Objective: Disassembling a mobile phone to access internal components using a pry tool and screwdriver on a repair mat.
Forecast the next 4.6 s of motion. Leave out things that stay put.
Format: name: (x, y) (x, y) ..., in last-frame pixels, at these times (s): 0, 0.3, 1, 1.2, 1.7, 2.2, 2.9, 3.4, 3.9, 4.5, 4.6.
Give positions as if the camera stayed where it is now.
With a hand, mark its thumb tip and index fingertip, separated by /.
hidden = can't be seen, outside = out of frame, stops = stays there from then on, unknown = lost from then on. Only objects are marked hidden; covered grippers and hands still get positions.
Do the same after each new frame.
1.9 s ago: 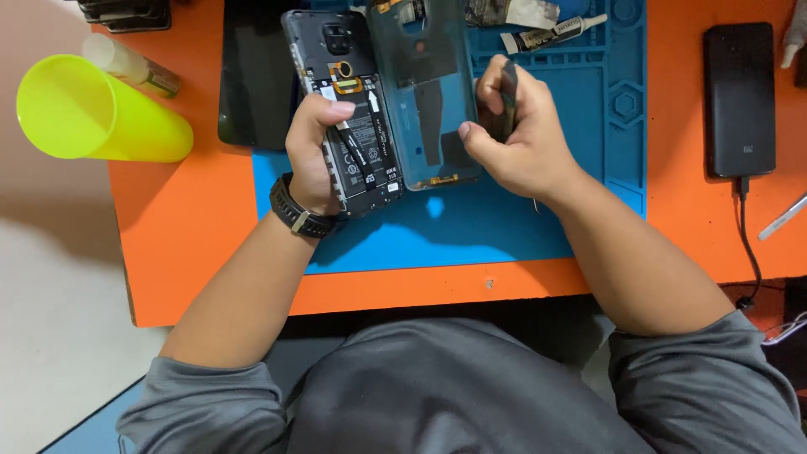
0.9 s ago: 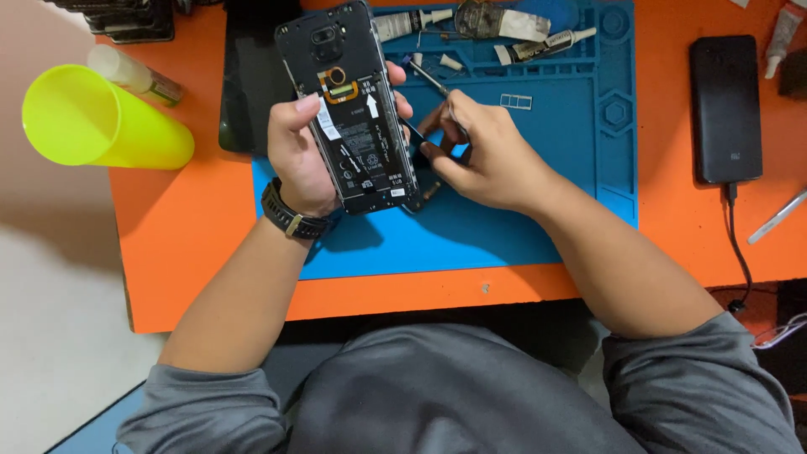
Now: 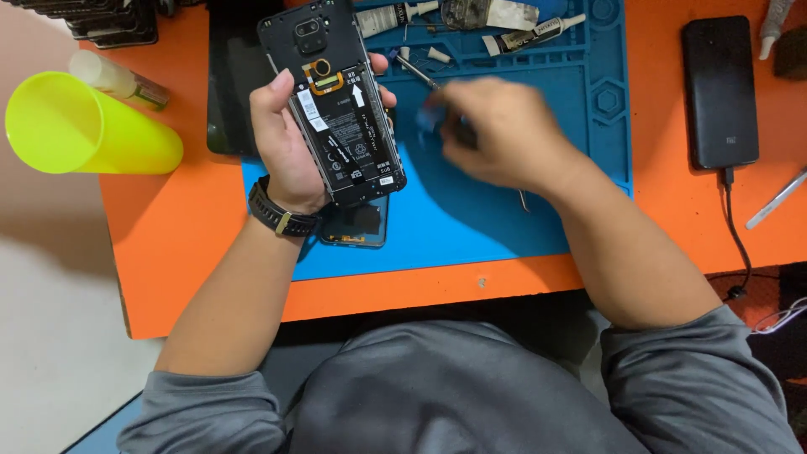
opened black smartphone: (334, 103) (335, 102) (426, 85) (444, 101) (430, 156) (430, 171) (440, 166) (437, 165) (435, 169) (440, 169) (444, 169)
blue-gray phone back cover: (354, 221) (354, 221) (354, 221) (370, 187) (342, 221) (319, 228) stops
silver screwdriver with blue cap: (422, 77) (422, 77) (422, 77) (422, 77) (422, 77) (422, 77) (456, 73) (493, 55) (424, 92) (458, 94) (476, 75)
flat metal pry tool with taped ends: (464, 129) (461, 122) (450, 100) (445, 90) stops
left hand: (287, 76)/(359, 46) (289, 72)/(359, 48) (423, 177)/(378, 58) (404, 183)/(401, 110) (402, 177)/(388, 62) (412, 202)/(417, 130) (421, 206)/(408, 133) (403, 202)/(397, 136) (402, 212)/(406, 134) (418, 210)/(413, 138) (420, 196)/(414, 140)
right hand: (447, 136)/(430, 112) (430, 131)/(427, 102) (434, 161)/(450, 52) (444, 156)/(430, 86) (456, 212)/(434, 122) (435, 147)/(445, 100) (481, 82)/(481, 75) (476, 87)/(487, 65) (430, 128)/(467, 37) (443, 117)/(506, 55) (463, 89)/(537, 26)

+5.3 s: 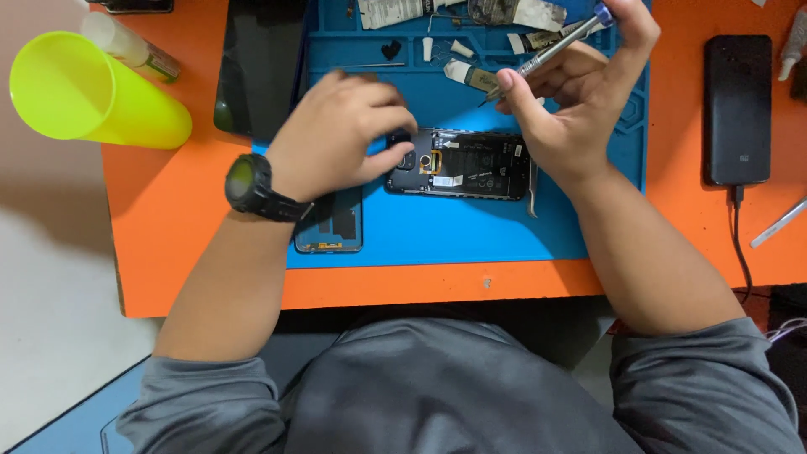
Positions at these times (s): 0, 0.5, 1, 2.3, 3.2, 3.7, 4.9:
silver screwdriver with blue cap: (550, 53) (551, 48) (502, 92) (435, 177) (435, 181) (432, 179) (507, 76)
left hand: (410, 145)/(408, 131) (410, 183)/(407, 124) (387, 203)/(405, 123) (396, 206)/(407, 127) (394, 203)/(404, 127) (397, 204)/(399, 128) (437, 168)/(419, 129)
right hand: (502, 68)/(594, 11) (507, 66)/(597, 13) (473, 109)/(532, 58) (435, 192)/(423, 165) (430, 206)/(427, 165) (426, 188)/(423, 167) (490, 87)/(550, 29)

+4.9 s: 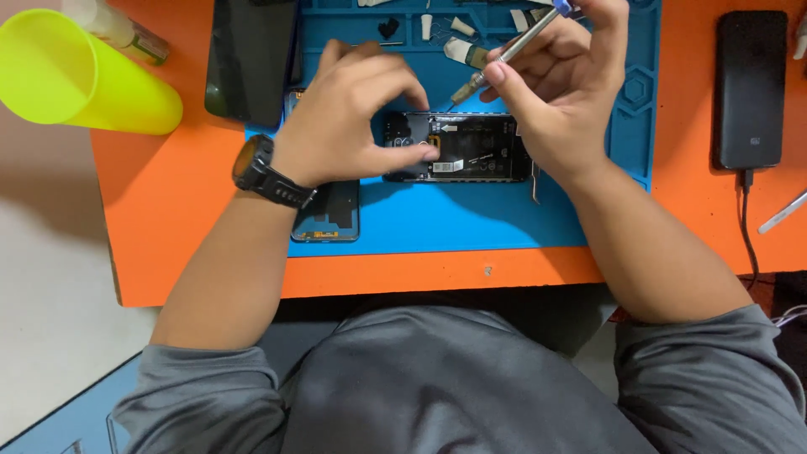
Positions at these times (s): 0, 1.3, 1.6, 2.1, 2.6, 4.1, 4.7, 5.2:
silver screwdriver with blue cap: (509, 53) (495, 64) (496, 64) (445, 121) (421, 148) (418, 144) (418, 149) (412, 155)
left hand: (437, 152)/(417, 111) (446, 104)/(432, 103) (425, 172)/(422, 70) (402, 197)/(403, 109) (403, 192)/(402, 114) (404, 195)/(403, 113) (404, 193)/(401, 114) (405, 188)/(401, 114)
right hand: (492, 66)/(556, 1) (471, 83)/(538, 23) (476, 81)/(544, 22) (431, 144)/(457, 93) (411, 162)/(427, 132) (433, 137)/(414, 122) (431, 147)/(409, 136) (414, 159)/(410, 140)

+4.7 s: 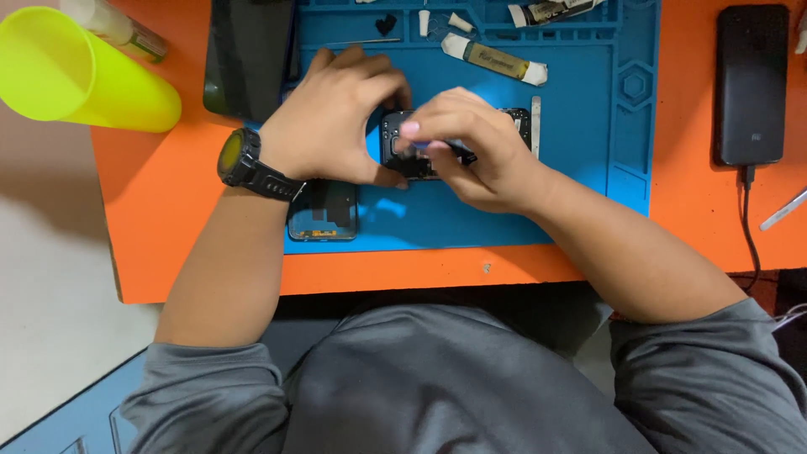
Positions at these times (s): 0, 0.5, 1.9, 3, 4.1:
silver screwdriver with blue cap: (416, 146) (410, 153) (406, 138) (477, 67) (420, 102)
left hand: (403, 191)/(400, 112) (404, 187)/(399, 112) (400, 184)/(408, 103) (421, 119)/(410, 115) (391, 188)/(391, 103)
right hand: (429, 145)/(407, 134) (412, 157)/(408, 138) (407, 147)/(389, 111) (457, 84)/(517, 16) (413, 110)/(438, 67)

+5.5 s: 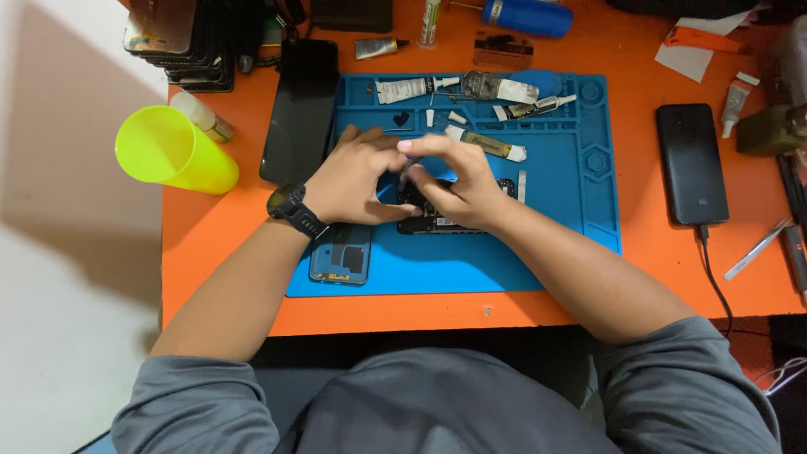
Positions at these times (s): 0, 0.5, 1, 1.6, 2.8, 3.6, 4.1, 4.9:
silver screwdriver with blue cap: (406, 170) (404, 172) (405, 168) (418, 142) (417, 151) (463, 113) (474, 111) (427, 155)
left hand: (417, 213)/(400, 177) (419, 218)/(406, 177) (415, 218)/(401, 178) (416, 212)/(403, 174) (409, 232)/(392, 154) (417, 244)/(417, 178) (406, 245)/(411, 160) (408, 237)/(403, 177)
right hand: (405, 167)/(391, 147) (400, 176)/(393, 154) (406, 169)/(394, 150) (414, 158)/(422, 108) (408, 154)/(427, 114) (460, 107)/(483, 70) (465, 103)/(500, 75) (419, 159)/(427, 127)

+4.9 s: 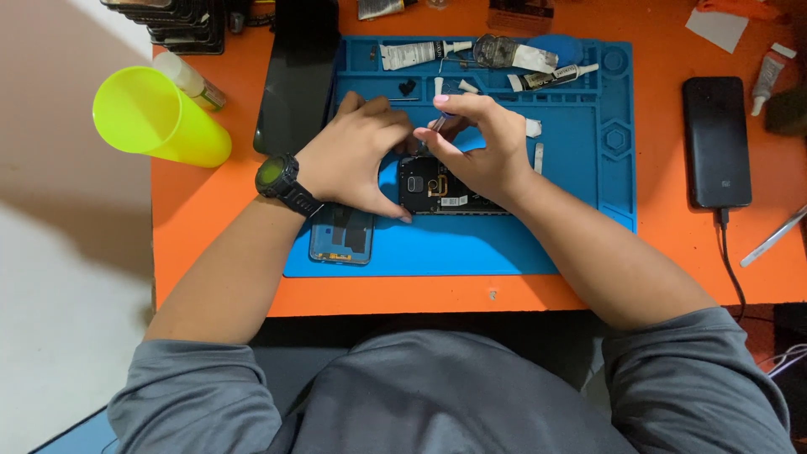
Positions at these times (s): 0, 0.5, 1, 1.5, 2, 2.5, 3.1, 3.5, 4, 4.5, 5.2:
silver screwdriver with blue cap: (435, 127) (430, 131) (418, 132) (421, 132) (415, 139) (421, 132) (418, 132) (453, 89) (459, 86) (444, 100) (433, 108)
left hand: (412, 216)/(408, 152) (410, 216)/(409, 152) (415, 216)/(410, 151) (413, 214)/(408, 153) (417, 216)/(408, 155) (414, 216)/(409, 151) (419, 207)/(401, 153) (417, 179)/(409, 152) (417, 138)/(407, 139) (415, 139)/(407, 111) (412, 144)/(391, 142)
right hand: (426, 132)/(436, 96) (425, 133)/(429, 101) (421, 133)/(405, 106) (432, 129)/(414, 110) (414, 143)/(408, 124) (432, 130)/(416, 113) (419, 139)/(404, 109) (439, 109)/(468, 45) (445, 101)/(483, 39) (426, 120)/(449, 84) (447, 113)/(433, 91)

